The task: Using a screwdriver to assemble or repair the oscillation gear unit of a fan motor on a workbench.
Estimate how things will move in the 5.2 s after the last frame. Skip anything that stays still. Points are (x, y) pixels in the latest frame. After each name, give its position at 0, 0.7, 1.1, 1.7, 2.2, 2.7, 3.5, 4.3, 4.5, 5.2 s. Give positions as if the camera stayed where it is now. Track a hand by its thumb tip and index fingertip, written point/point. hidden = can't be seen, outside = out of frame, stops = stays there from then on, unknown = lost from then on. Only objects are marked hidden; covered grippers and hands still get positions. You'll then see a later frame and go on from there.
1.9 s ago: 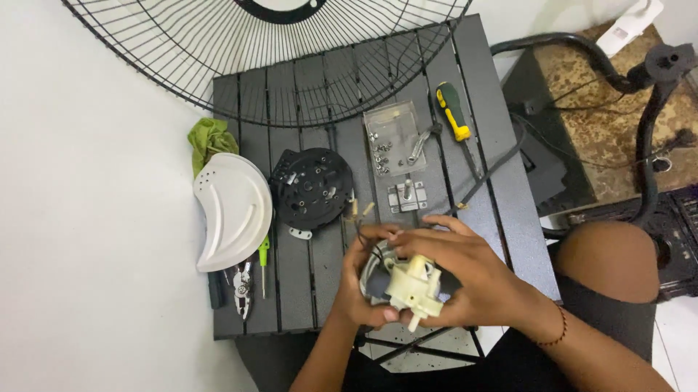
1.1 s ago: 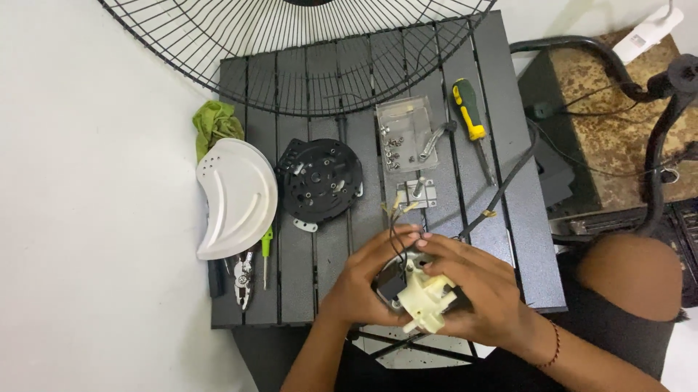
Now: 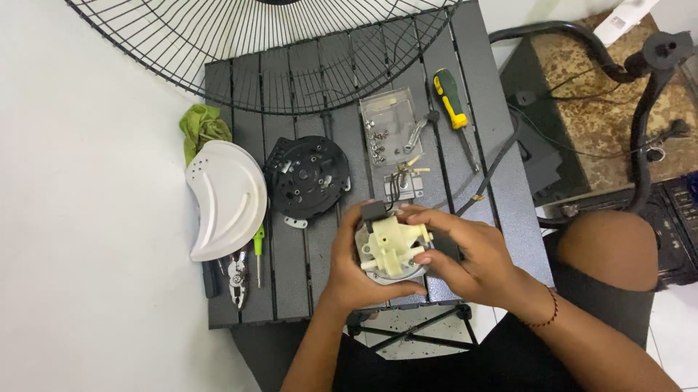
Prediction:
fan motor with cream plastic gearbox: (390, 246) (389, 243) (386, 253) (390, 276) (398, 279) (394, 276) (404, 279) (400, 273) (407, 271) (410, 276)
green and yellow screwdriver: (456, 114) (456, 114) (456, 114) (456, 114) (456, 114) (456, 114) (448, 107) (528, 74) (543, 139) (535, 130)
left hand: (417, 284)/(373, 209) (412, 283)/(375, 208) (411, 301)/(381, 212) (415, 310)/(386, 229) (412, 309)/(396, 238) (415, 308)/(397, 236) (419, 320)/(402, 240) (420, 315)/(396, 235) (426, 310)/(396, 229) (426, 308)/(399, 232)
right hand: (414, 253)/(411, 217) (412, 251)/(409, 215) (412, 269)/(407, 234) (415, 294)/(406, 262) (424, 302)/(413, 273) (423, 299)/(413, 273) (448, 123)/(470, 112) (524, 96)/(515, 65) (537, 172)/(527, 120) (547, 146)/(537, 95)

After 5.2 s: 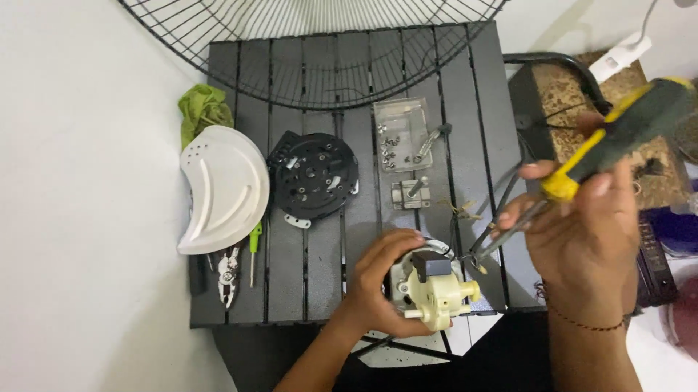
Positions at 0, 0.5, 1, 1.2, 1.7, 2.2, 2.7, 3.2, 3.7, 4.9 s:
fan motor with cream plastic gearbox: (430, 289) (422, 284) (411, 286) (415, 285) (418, 286) (419, 284) (419, 282) (424, 292) (413, 280) (407, 283)
green and yellow screwdriver: (594, 158) (583, 158) (595, 249) (588, 265) (536, 281) (514, 271) (515, 150) (469, 159) stops
left hand: (444, 323)/(421, 243) (441, 320)/(412, 241) (427, 315)/(414, 242) (428, 317)/(419, 243) (431, 315)/(422, 245) (434, 313)/(423, 241) (433, 314)/(424, 245) (428, 323)/(434, 252) (427, 312)/(425, 241) (423, 314)/(419, 241)
right hand: (596, 174)/(583, 123) (585, 178)/(553, 142) (537, 272)/(553, 223) (532, 284)/(539, 241) (495, 290)/(489, 251) (494, 273)/(480, 245) (501, 162)/(515, 144) (478, 170)/(490, 160) (447, 272)/(431, 267) (441, 264)/(432, 266)

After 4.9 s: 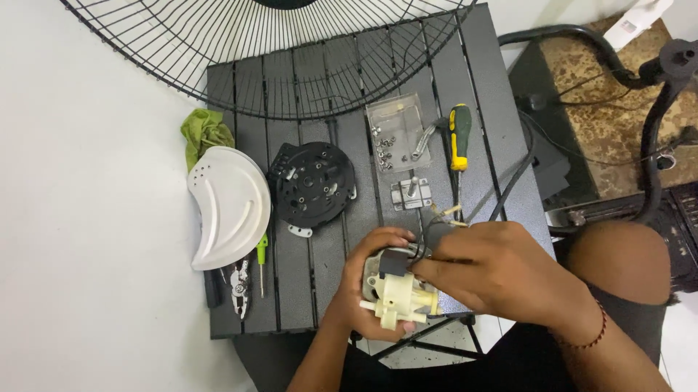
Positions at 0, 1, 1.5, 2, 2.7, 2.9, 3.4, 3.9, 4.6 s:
fan motor with cream plastic gearbox: (395, 290) (398, 289) (406, 289) (404, 294) (400, 289) (405, 290) (423, 308) (418, 302) (409, 300)
green and yellow screwdriver: (459, 155) (459, 155) (459, 155) (470, 152) (574, 172) (621, 257) (585, 334) (608, 340) (541, 332)
left hand: (413, 321)/(405, 246) (415, 322)/(407, 246) (419, 322)/(409, 246) (418, 326)/(406, 251) (415, 324)/(407, 247) (419, 324)/(411, 248) (424, 345)/(428, 266) (418, 344)/(422, 259) (416, 339)/(417, 257)
right hand: (428, 268)/(421, 270) (433, 261)/(424, 272) (471, 160)/(480, 145) (461, 161)/(485, 151) (539, 203)/(534, 174) (559, 256)/(588, 215) (555, 329)/(532, 292) (567, 351)/(562, 295) (491, 326)/(478, 294)

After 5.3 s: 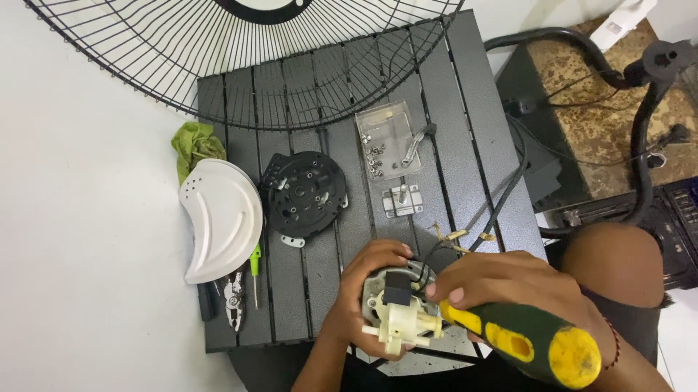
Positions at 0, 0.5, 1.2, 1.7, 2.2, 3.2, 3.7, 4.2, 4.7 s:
fan motor with cream plastic gearbox: (398, 308) (395, 303) (396, 304) (387, 295) (392, 308) (394, 302) (387, 304) (382, 307) (381, 300)
green and yellow screwdriver: (504, 332) (501, 342) (461, 324) (458, 284) (456, 333) (464, 346) (489, 308) (478, 334) (454, 343)
left hand: (407, 344)/(405, 265) (410, 335)/(400, 259) (415, 331)/(404, 258) (408, 326)/(394, 252) (414, 336)/(405, 261) (411, 334)/(403, 260) (395, 340)/(398, 264) (389, 342)/(394, 269) (398, 333)/(392, 257)
right hand: (476, 322)/(450, 296) (469, 326)/(452, 304) (483, 337)/(429, 293) (438, 314)/(489, 265) (452, 370)/(460, 327) (435, 388)/(475, 330) (483, 350)/(526, 267) outside/(503, 302) outside/(459, 337)

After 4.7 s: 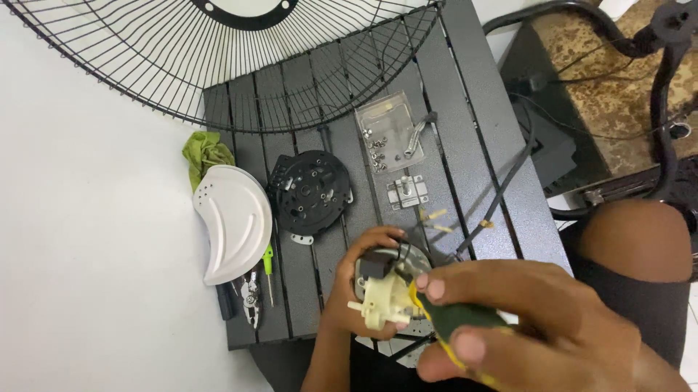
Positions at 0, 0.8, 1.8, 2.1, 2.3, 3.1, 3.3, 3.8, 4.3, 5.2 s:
fan motor with cream plastic gearbox: (387, 289) (415, 293) (408, 287) (389, 271) (380, 272) (405, 290) (403, 290) (403, 292) (425, 292) (396, 286)
green and yellow screwdriver: (453, 324) (491, 291) (506, 317) (464, 287) (459, 292) (498, 309) (492, 305) (513, 309) (497, 307) (469, 304)
left hand: (405, 320)/(396, 246) (438, 324)/(421, 252) (434, 319)/(414, 246) (424, 306)/(400, 239) (417, 303)/(395, 234) (432, 322)/(408, 247) (430, 323)/(407, 248) (427, 309)/(410, 251) (413, 325)/(425, 260) (425, 311)/(402, 244)
right hand: outside/(452, 317) (452, 347)/(518, 251) (509, 357)/(475, 328) (440, 338)/(483, 273) (438, 334)/(451, 267) (498, 342)/(504, 276) (482, 334)/(492, 275) (471, 355)/(477, 299) outside/(450, 357) (481, 355)/(457, 315)

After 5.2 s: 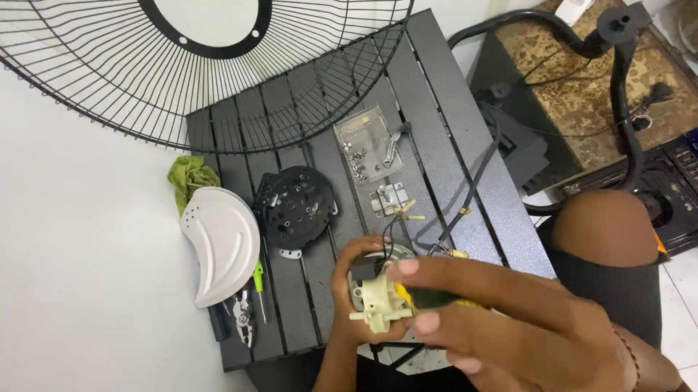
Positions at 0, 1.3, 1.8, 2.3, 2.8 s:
fan motor with cream plastic gearbox: (377, 290) (405, 299) stops
green and yellow screwdriver: (431, 297) (454, 315) (472, 340) (462, 325) (482, 338)
left hand: (406, 312)/(381, 249) (429, 323)/(408, 258) (424, 318)/(407, 259) (432, 320)/(409, 258) (431, 330)/(405, 258)
right hand: (446, 344)/(420, 308) (439, 332)/(447, 289) outside/(439, 368) (444, 349)/(447, 301) outside/(441, 352)

